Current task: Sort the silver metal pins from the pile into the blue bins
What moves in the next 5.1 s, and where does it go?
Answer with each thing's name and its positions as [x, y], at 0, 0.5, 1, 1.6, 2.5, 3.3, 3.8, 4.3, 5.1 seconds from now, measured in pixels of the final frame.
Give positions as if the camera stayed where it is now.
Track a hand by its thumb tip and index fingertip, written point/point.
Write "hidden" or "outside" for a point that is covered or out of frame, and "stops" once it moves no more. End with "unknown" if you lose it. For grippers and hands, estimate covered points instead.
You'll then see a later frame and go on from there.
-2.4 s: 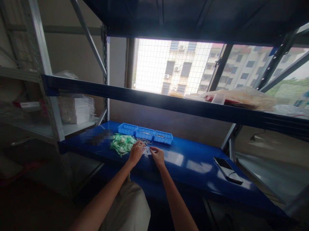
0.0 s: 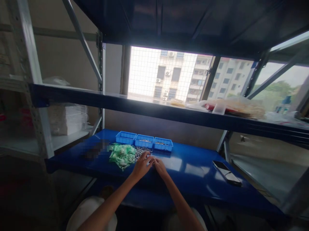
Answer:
silver metal pin: [153, 159] [152, 152] [150, 143] hidden hidden hidden hidden hidden hidden
silver metal pin: hidden hidden hidden hidden [148, 152] [144, 152] [140, 153] [140, 152] [151, 144]
left hand: [152, 161]/[154, 159] [150, 160]/[151, 160] [147, 156]/[149, 164] [147, 156]/[149, 162] [139, 152]/[138, 147] [146, 155]/[145, 156] [141, 154]/[140, 154] [140, 153]/[139, 153] [142, 154]/[146, 160]
right hand: [152, 156]/[151, 163] [153, 150]/[153, 156] [150, 143]/[150, 144] [149, 143]/[149, 142] [150, 152]/[149, 153] [145, 151]/[144, 154] [141, 152]/[140, 158] [142, 152]/[141, 157] [150, 143]/[149, 144]

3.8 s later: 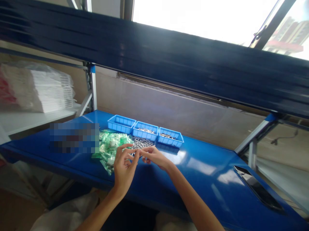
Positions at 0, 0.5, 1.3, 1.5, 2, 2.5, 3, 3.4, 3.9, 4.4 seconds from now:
silver metal pin: [139, 151] [138, 150] [154, 137] [153, 136] [154, 134] hidden hidden hidden hidden hidden
silver metal pin: hidden hidden hidden hidden hidden hidden hidden [140, 151] [147, 144] [141, 149]
left hand: [140, 153]/[138, 152] [138, 151]/[136, 151] [141, 153]/[145, 162] [140, 152]/[145, 161] [140, 152]/[144, 162] [140, 152]/[144, 162] [154, 169]/[153, 181] [141, 153]/[144, 165] [142, 154]/[144, 155] [142, 155]/[139, 159]
right hand: [139, 151]/[137, 158] [141, 151]/[139, 155] [153, 136]/[152, 136] [152, 136]/[152, 135] [154, 134]/[154, 133] [152, 135]/[152, 131] [140, 155]/[140, 153] [141, 151]/[139, 153] [148, 139]/[148, 143] [141, 147]/[141, 149]

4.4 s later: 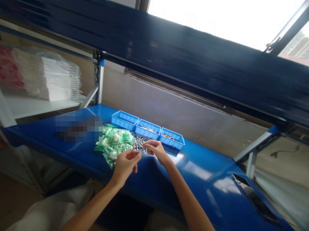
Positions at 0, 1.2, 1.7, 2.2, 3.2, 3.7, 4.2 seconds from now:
silver metal pin: [143, 147] [142, 152] [140, 147] [156, 135] hidden hidden hidden
left hand: [145, 153]/[141, 157] [144, 155]/[144, 155] [139, 151]/[141, 145] [138, 151]/[138, 143] [141, 153]/[143, 147] [143, 153]/[143, 149] [143, 154]/[144, 150]
right hand: [144, 145]/[143, 147] [140, 158]/[138, 156] [142, 150]/[142, 147] [156, 136]/[154, 136] [152, 139]/[153, 134] [143, 151]/[145, 143] [149, 144]/[148, 140]

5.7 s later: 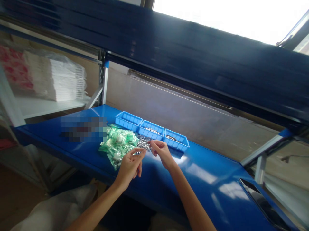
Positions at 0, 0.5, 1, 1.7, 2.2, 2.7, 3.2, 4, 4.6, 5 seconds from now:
silver metal pin: [149, 146] [149, 146] [149, 147] [147, 149] [143, 148] [142, 152] [145, 152] [158, 139] [162, 134] hidden
left hand: [147, 151]/[145, 152] [145, 151]/[143, 153] [147, 152]/[145, 153] [148, 154]/[145, 154] [142, 150]/[140, 153] [144, 152]/[143, 149] [147, 154]/[147, 150] [144, 152]/[142, 144] [144, 153]/[144, 147] [144, 153]/[144, 148]
right hand: [151, 141]/[147, 146] [151, 143]/[150, 151] [150, 144]/[149, 149] [147, 148]/[146, 149] [145, 149]/[143, 150] [143, 157]/[141, 157] [144, 154]/[141, 152] [158, 138]/[157, 140] [163, 133]/[161, 133] [159, 137]/[157, 134]

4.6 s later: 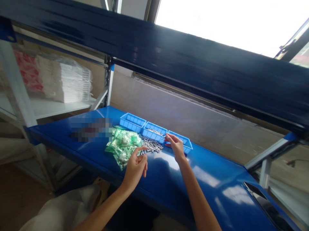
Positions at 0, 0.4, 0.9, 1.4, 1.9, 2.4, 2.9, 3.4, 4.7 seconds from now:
right hand: [167, 135]/[165, 135] [163, 139]/[161, 136] [155, 151]/[157, 145] [157, 146]/[157, 146] [159, 143]/[158, 144] [160, 141]/[159, 142] [159, 143]/[157, 142] [158, 142]/[158, 143] [154, 143]/[152, 149]

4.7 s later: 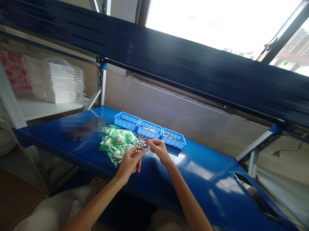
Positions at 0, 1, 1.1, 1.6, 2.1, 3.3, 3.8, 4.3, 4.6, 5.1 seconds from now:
silver metal pin: [147, 144] [146, 146] [146, 146] [139, 145] [142, 147] [161, 132] hidden hidden hidden hidden
silver metal pin: hidden hidden hidden hidden hidden hidden hidden [152, 145] [152, 142] [150, 138]
left hand: [146, 150]/[145, 150] [146, 153]/[144, 153] [146, 152]/[144, 152] [138, 146]/[136, 150] [144, 151]/[140, 148] [142, 150]/[141, 147] stops
right hand: [147, 140]/[146, 145] [147, 141]/[144, 147] [147, 140]/[144, 144] [143, 144]/[140, 148] [142, 144]/[137, 148] [161, 131]/[160, 131] [151, 147]/[156, 141] [152, 146]/[151, 144] [152, 141]/[151, 142] [152, 136]/[147, 137]

